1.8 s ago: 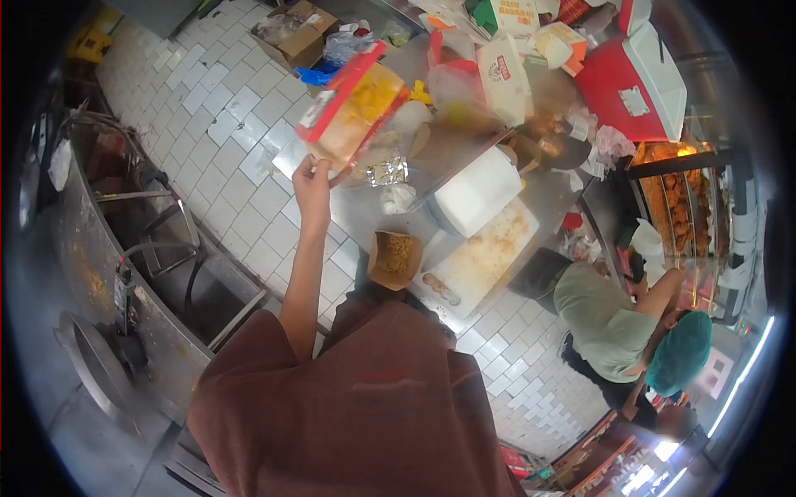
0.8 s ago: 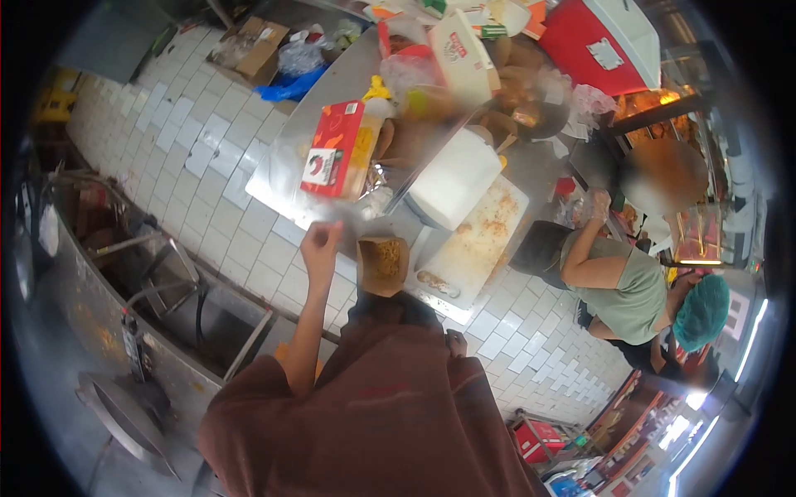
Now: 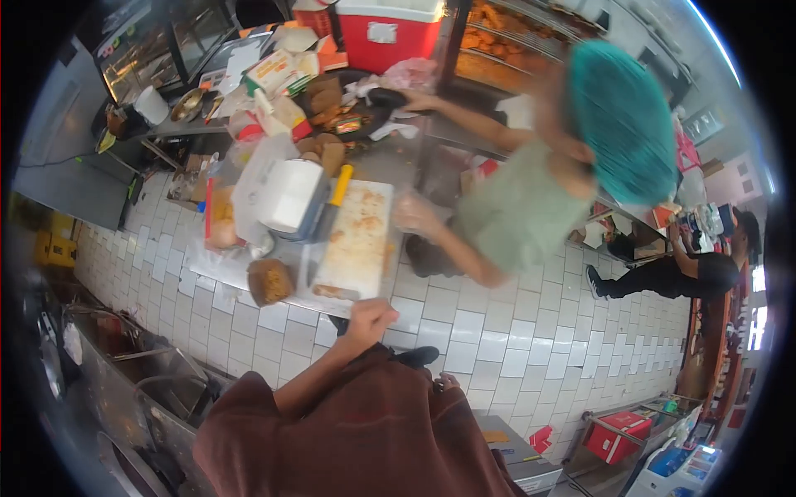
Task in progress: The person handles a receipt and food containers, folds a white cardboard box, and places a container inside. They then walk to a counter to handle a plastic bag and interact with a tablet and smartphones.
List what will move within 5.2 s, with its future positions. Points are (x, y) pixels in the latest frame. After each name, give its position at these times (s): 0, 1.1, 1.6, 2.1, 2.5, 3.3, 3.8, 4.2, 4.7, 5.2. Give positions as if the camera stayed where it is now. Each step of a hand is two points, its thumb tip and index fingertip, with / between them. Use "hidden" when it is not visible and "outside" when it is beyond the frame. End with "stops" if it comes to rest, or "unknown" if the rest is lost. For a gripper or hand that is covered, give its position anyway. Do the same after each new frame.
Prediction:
white paper bowl of orange chicken and greens: hidden (597, 169) (597, 169) (601, 175) (626, 183) (638, 191) stops
white paper bowl of dark meat and egg: hidden (621, 183) (621, 183) (623, 187) (645, 200) (651, 206) stops
long white paper receipt: hidden (581, 148) (581, 148) (581, 148) (581, 148) (581, 148) (618, 167) (648, 178) (660, 175) (658, 173)
left hand: (391, 311)/(391, 312) (572, 258)/(566, 259) (591, 178)/(578, 174) (593, 187)/(585, 181) (617, 192)/(611, 186) (599, 162)/(595, 162) (618, 163)/(614, 164) (649, 188)/(645, 193) (658, 185)/(655, 192) (656, 185)/(654, 192)
right hand: (443, 375)/(443, 375) (577, 356)/(572, 357) (629, 206)/(627, 202) (628, 196)/(624, 189) (649, 207)/(647, 202) (640, 229)/(635, 233) (632, 177)/(625, 178) (651, 156)/(645, 156) (665, 154)/(658, 153) (665, 151)/(655, 152)

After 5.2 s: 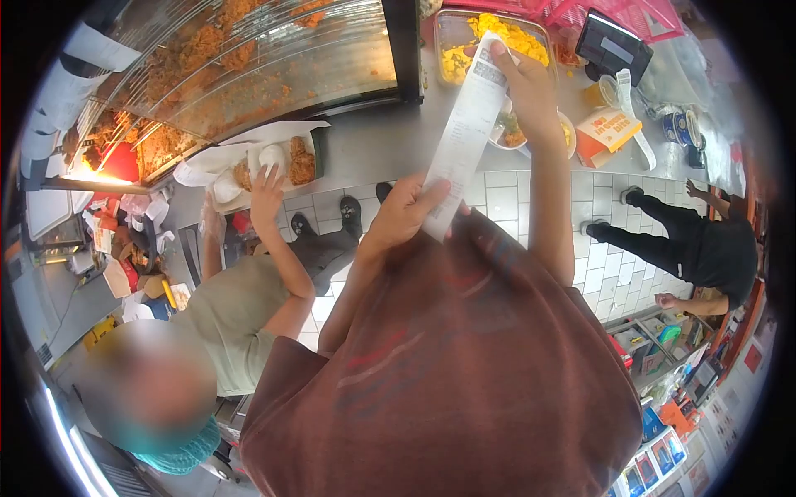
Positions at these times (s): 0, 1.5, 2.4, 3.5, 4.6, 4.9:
long white paper receipt: (466, 133) hidden hidden (397, 253) (429, 135) (472, 158)
small orange sauce packet: hidden hidden hidden (481, 163) (383, 119) (383, 119)
left hand: (445, 181)/(458, 188) (544, 143)/(535, 151) (553, 169)/(546, 178) (402, 262)/(411, 255) (434, 151)/(430, 145) (465, 159)/(459, 162)
right hand: (492, 47)/(470, 54) (709, 125)/(708, 125) (733, 117)/(731, 113) (499, 145)/(496, 139) (450, 143)/(445, 137) (494, 174)/(488, 175)

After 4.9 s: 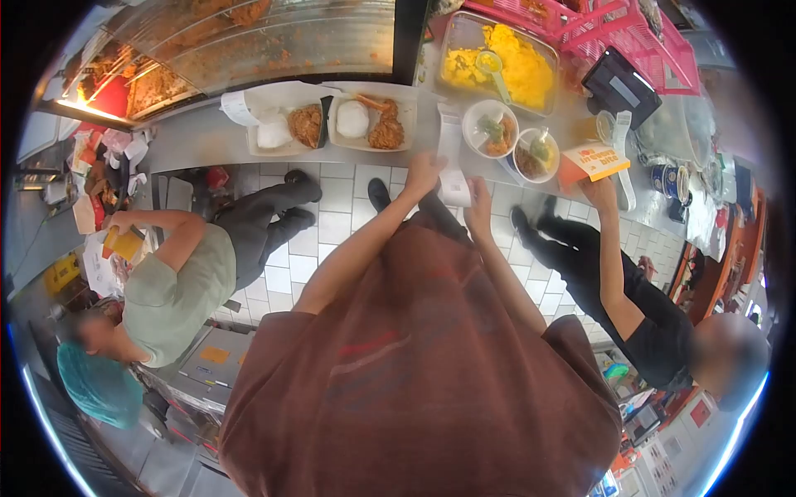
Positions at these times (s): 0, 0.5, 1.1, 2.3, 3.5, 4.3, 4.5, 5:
long white paper receipt: (451, 159) (451, 145) hidden hidden (391, 165) stops
left hand: (444, 158)/(438, 160) (440, 153)/(428, 147) (429, 188)/(437, 167) (350, 164)/(351, 154) (319, 115)/(300, 99) (331, 117)/(330, 127) (340, 122)/(337, 122) (365, 155)/(372, 114)
right hand: (468, 178)/(463, 179) (458, 168)/(447, 158) (445, 158)/(437, 142) (437, 110)/(437, 92) (438, 100)/(453, 85) (407, 107)/(413, 117) (407, 120)/(414, 113) (401, 150)/(377, 115)

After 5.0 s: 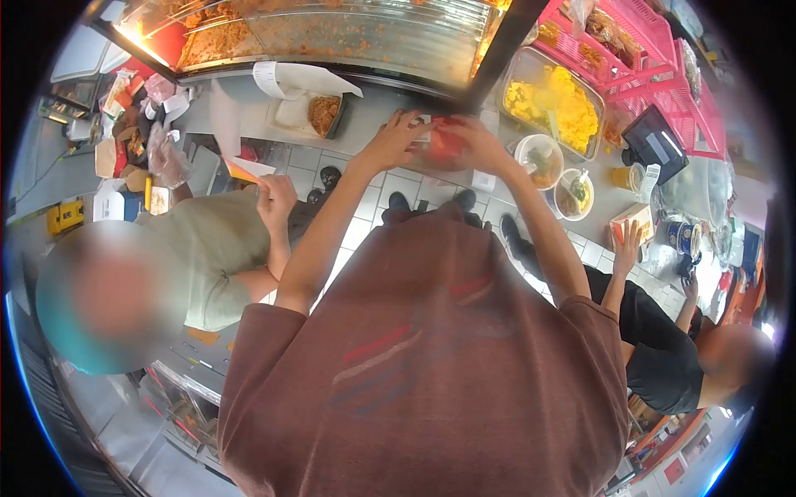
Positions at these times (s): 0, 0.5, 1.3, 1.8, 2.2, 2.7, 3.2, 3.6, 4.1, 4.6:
red takeaway box with fried chicken and rice: (438, 140) (443, 139) (465, 151) (473, 156) stops
flat white cardboard box with orange and green print: (234, 143) (234, 143) (234, 143) (234, 143) (267, 85) (345, 91) (352, 152) (372, 213) (415, 313) (441, 333)
left hand: (419, 162)/(435, 124) (438, 166)/(445, 122) (433, 154)/(419, 123) (248, 111)/(251, 115) (294, 129)/(288, 129) (322, 185)/(311, 170) (317, 167)/(274, 144) (419, 220)/(405, 201) (465, 305)/(461, 285) (477, 336)/(477, 326)
right hand: (455, 164)/(441, 125) (451, 165)/(449, 138) (471, 172)/(468, 160) (401, 177)/(397, 179) (406, 174)/(403, 173) (359, 125)/(361, 116) (409, 159)/(406, 139) (456, 216)/(442, 195) (495, 343)/(496, 331) (507, 363)/(511, 351)

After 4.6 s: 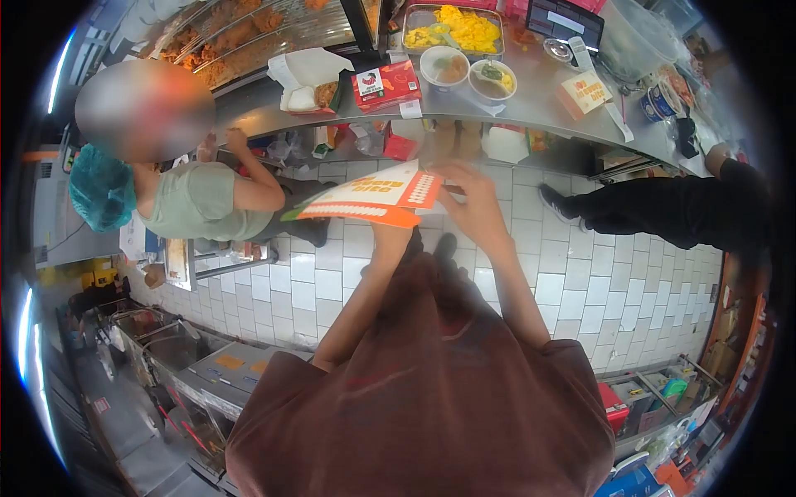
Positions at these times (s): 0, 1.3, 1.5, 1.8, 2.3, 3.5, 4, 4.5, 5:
flat white cardboard box with orange and green print: (369, 196) (314, 148) (304, 134) (318, 121) (401, 144) (422, 195) (409, 210) (398, 222) (405, 225)
left hand: (413, 195)/(407, 182) (345, 139)/(334, 128) (312, 118)/(306, 113) (303, 116)/(304, 111) (358, 122)/(357, 106) (422, 156)/(419, 152) (425, 168)/(425, 166) (418, 199)/(421, 191) (407, 205)/(403, 200)
right hand: (435, 185)/(432, 169) (364, 115)/(366, 110) (360, 103)/(366, 90) (369, 99)/(366, 87) (388, 108)/(391, 83) (439, 159)/(441, 150) (443, 179)/(448, 167) (433, 200)/(435, 189) (425, 206)/(426, 201)

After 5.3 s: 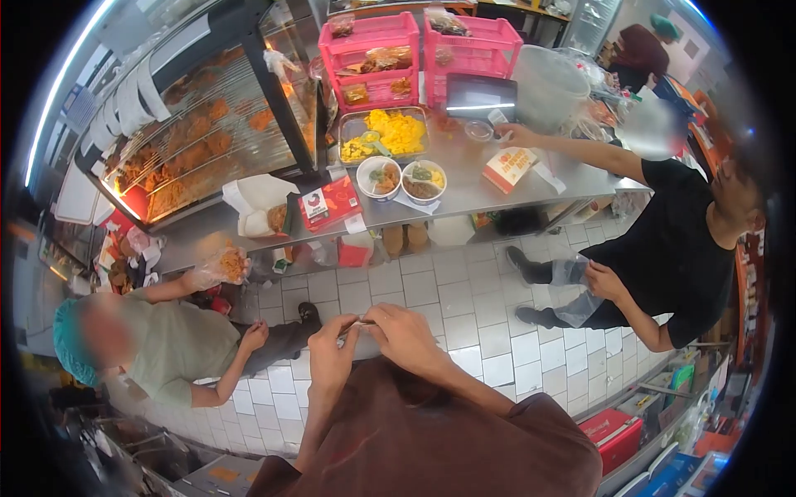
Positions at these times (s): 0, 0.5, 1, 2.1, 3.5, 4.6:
flat white cardboard box with orange and green print: (364, 343) (364, 337) (381, 327) (371, 336) (371, 328) (367, 312)
left hand: (355, 326)/(352, 318) (337, 322)/(345, 325) (306, 355)/(307, 361) (219, 356)/(246, 359) (258, 359)/(263, 364) (252, 345)/(277, 349)
right hand: (373, 327)/(372, 320) (381, 313)/(378, 307) (406, 299)/(410, 290) (379, 315)/(383, 306) (377, 295)/(383, 282) (367, 286)/(370, 274)

